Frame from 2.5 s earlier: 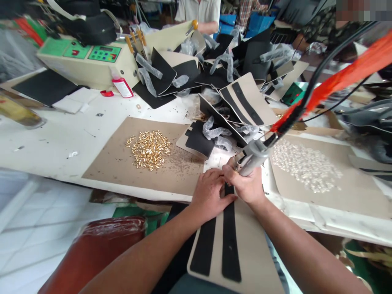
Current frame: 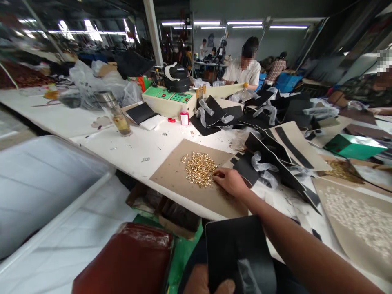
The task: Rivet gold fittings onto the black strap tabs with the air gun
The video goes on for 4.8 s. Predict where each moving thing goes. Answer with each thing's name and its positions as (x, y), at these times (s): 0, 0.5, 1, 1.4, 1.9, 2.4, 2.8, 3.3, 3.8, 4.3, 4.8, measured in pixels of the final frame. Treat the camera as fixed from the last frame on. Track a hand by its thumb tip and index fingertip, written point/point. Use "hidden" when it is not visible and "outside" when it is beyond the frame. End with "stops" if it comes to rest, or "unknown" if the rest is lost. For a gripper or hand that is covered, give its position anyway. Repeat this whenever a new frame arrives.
beige and black bag panel with straps: (253, 232) (230, 248) (252, 252) (269, 260) (268, 259) (258, 244) (316, 268) outside (296, 279) (296, 273) (295, 268)
small gold fitting: hidden hidden hidden hidden hidden (301, 223) (298, 221) (294, 219) hidden hidden hidden
right hand: (216, 177)/(213, 176) (231, 183)/(231, 185) (285, 219)/(279, 216) (287, 221)/(284, 217) (288, 218)/(284, 219) (314, 237)/(301, 220) (330, 267)/(303, 254) (323, 268)/(305, 259) (298, 218)/(299, 226) (294, 217)/(296, 222) (292, 214)/(293, 217)

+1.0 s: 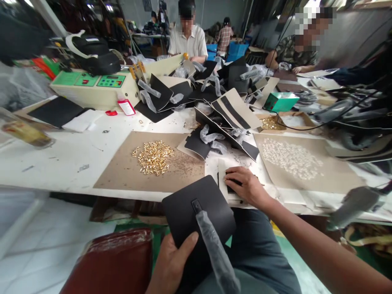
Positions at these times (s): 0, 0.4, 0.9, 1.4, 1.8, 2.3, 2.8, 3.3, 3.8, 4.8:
beige and black bag panel with straps: (199, 219) (211, 219) (213, 218) (202, 210) (232, 212) (244, 250) (237, 221) (237, 217) (236, 214) (237, 199)
left hand: (198, 231)/(201, 222) (214, 234)/(213, 228) (215, 231)/(212, 227) (207, 228)/(206, 223) (237, 247)/(225, 203) (232, 210)/(219, 181) (225, 174)/(217, 158) (223, 173)/(216, 157) (223, 172)/(216, 156) (230, 181)/(231, 173)
right hand: (228, 180)/(224, 179) (231, 181)/(229, 178) (231, 178)/(229, 180) (235, 188)/(229, 178) (236, 208)/(225, 205) (246, 207)/(240, 205) (237, 175)/(240, 181) (236, 175)/(239, 179) (235, 174)/(237, 175) (250, 167)/(248, 163)

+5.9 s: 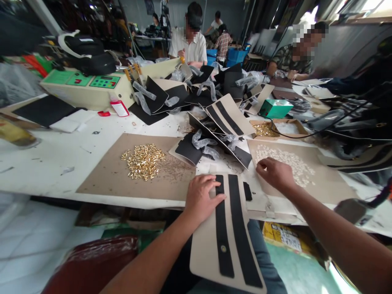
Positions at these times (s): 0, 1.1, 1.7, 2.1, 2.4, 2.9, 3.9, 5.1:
grey air gun: (352, 212) (352, 212) (352, 212) (338, 199) (267, 155) (243, 153) (234, 161) outside
beige and black bag panel with straps: (225, 231) (225, 233) (226, 229) (227, 232) (225, 237) (223, 239) (224, 240) hidden
right hand: (260, 166)/(260, 168) (221, 185)/(221, 188) (344, 233)/(351, 241) (317, 203)/(312, 202) (240, 163)/(243, 165) (220, 163)/(227, 173) (213, 171)/(219, 180) unknown

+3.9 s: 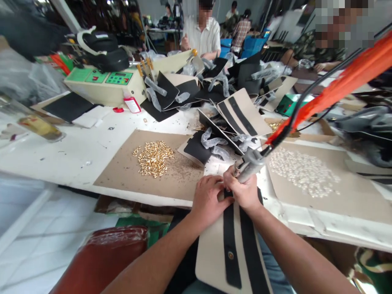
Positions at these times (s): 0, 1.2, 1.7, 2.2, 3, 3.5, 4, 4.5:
grey air gun: (248, 166) (346, 234) stops

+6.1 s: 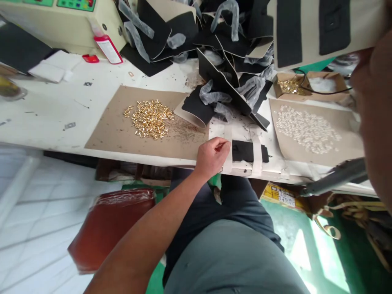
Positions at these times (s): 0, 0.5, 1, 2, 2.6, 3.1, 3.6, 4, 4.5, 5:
beige and black bag panel with straps: hidden hidden (165, 193) (140, 207) (191, 203) (208, 196) (223, 200) (281, 239) (282, 218) (256, 179)
small gold fitting: hidden hidden hidden (179, 130) hidden hidden (236, 146) (239, 146) (243, 144) hidden
left hand: (229, 144)/(229, 147) (215, 135)/(224, 143) (151, 172)/(159, 163) (132, 191)/(141, 183) (167, 177)/(169, 168) (178, 172)/(179, 165) (191, 163)/(192, 157) (226, 173)/(222, 168) (243, 181)/(240, 179) (231, 144)/(228, 150)

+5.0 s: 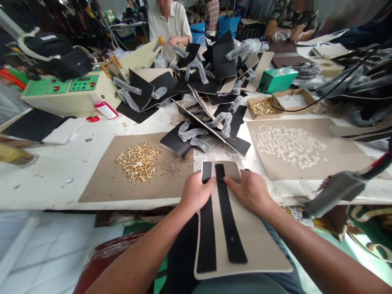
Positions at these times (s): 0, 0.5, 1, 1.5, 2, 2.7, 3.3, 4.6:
beige and black bag panel with straps: (233, 222) (232, 222) (229, 219) (230, 220) (224, 212) (228, 217) (230, 223) (229, 217)
left hand: (214, 178)/(213, 184) (213, 177)/(212, 182) (212, 177)/(212, 178) (214, 179)/(214, 161) (218, 183)/(219, 175) (221, 185)/(220, 177) stops
right hand: (226, 177)/(235, 184) (225, 177)/(233, 180) (225, 177)/(233, 181) (225, 176)/(231, 177) (257, 159)/(256, 155) (261, 149)/(261, 150) (224, 180)/(222, 184) unknown

